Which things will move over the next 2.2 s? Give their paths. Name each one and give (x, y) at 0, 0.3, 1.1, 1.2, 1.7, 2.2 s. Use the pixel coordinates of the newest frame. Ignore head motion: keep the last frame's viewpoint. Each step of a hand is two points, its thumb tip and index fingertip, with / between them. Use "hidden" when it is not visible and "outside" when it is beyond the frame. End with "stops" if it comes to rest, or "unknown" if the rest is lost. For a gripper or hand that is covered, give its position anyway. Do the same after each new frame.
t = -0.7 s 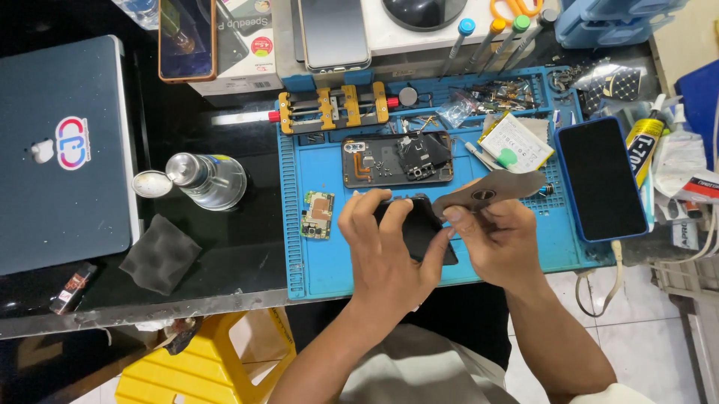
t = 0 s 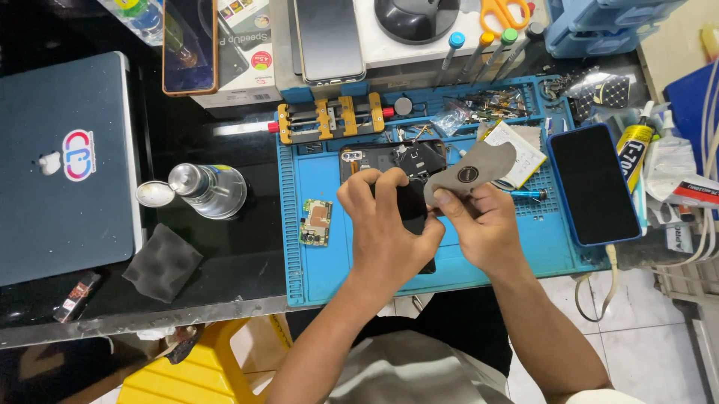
black phone screen assembly: (407, 224) (407, 226) (408, 228) (406, 229) (404, 235) (407, 243)
flat metal pry tool: (469, 174) (469, 176) (464, 173) (462, 175) (466, 182) (464, 196)
left hand: (421, 218)/(407, 181) (421, 220)/(410, 183) (419, 222)/(406, 199) (417, 223)/(405, 198) (422, 234)/(413, 207) (428, 246)/(423, 221)
right hand: (440, 196)/(436, 187) (441, 193)/(436, 191) (434, 192)/(443, 210) (438, 193)/(446, 214) (440, 201)/(452, 226) (448, 219)/(464, 238)

